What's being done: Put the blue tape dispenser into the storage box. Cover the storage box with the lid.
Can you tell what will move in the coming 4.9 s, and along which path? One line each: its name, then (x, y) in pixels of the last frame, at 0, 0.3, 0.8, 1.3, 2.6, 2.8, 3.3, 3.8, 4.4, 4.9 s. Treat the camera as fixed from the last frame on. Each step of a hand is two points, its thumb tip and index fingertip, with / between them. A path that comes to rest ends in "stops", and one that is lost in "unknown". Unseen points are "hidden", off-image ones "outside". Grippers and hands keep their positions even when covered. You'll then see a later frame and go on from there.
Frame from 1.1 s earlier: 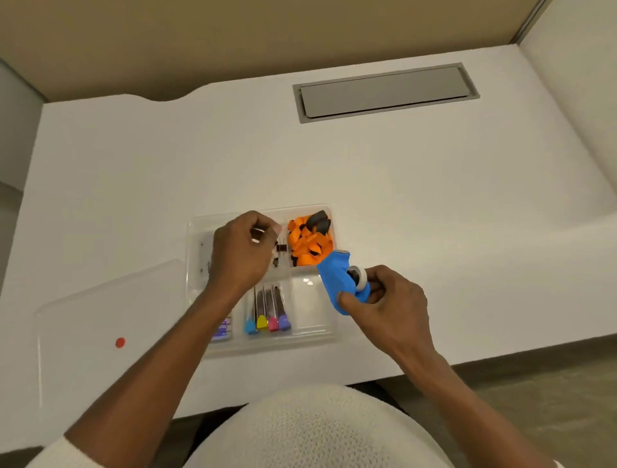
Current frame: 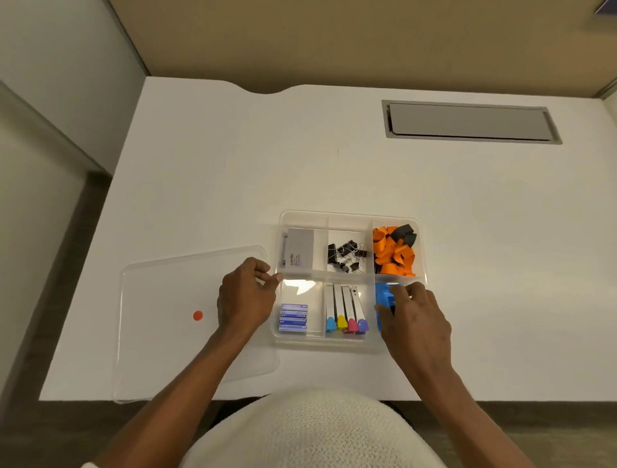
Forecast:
blue tape dispenser: (386, 300) (391, 312) stops
clear plastic lid with red dot: (197, 318) (197, 318) (196, 318) (159, 310) (351, 272) (352, 274) stops
left hand: (277, 271)/(265, 269) (186, 282)/(166, 284) (155, 310)/(114, 314) (81, 288)/(82, 292) (306, 262)/(271, 236) (306, 266)/(272, 239) (300, 267)/(274, 237) (330, 293)/(291, 242) (333, 293)/(294, 241) (337, 300)/(303, 254)
right hand: (377, 329)/(391, 305) (256, 314)/(269, 287) (210, 314)/(235, 264) (191, 276)/(225, 251) (376, 273)/(413, 243) (382, 280)/(415, 254) (383, 283)/(420, 253) (368, 269)/(396, 223) (364, 264)/(395, 218) (364, 265)/(397, 220)

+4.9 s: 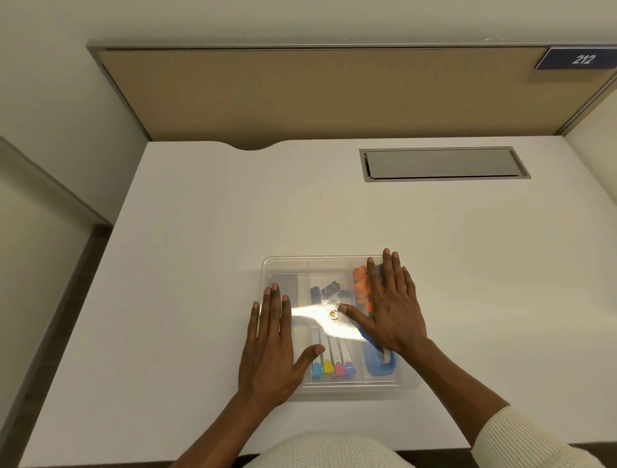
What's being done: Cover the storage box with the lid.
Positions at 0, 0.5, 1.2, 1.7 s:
left hand: (320, 342)/(286, 297) (322, 346)/(288, 299) (329, 344)/(293, 304) (329, 319)/(295, 285)
right hand: (345, 305)/(374, 259) (345, 306)/(375, 260) (345, 305)/(374, 261) (352, 287)/(377, 248)

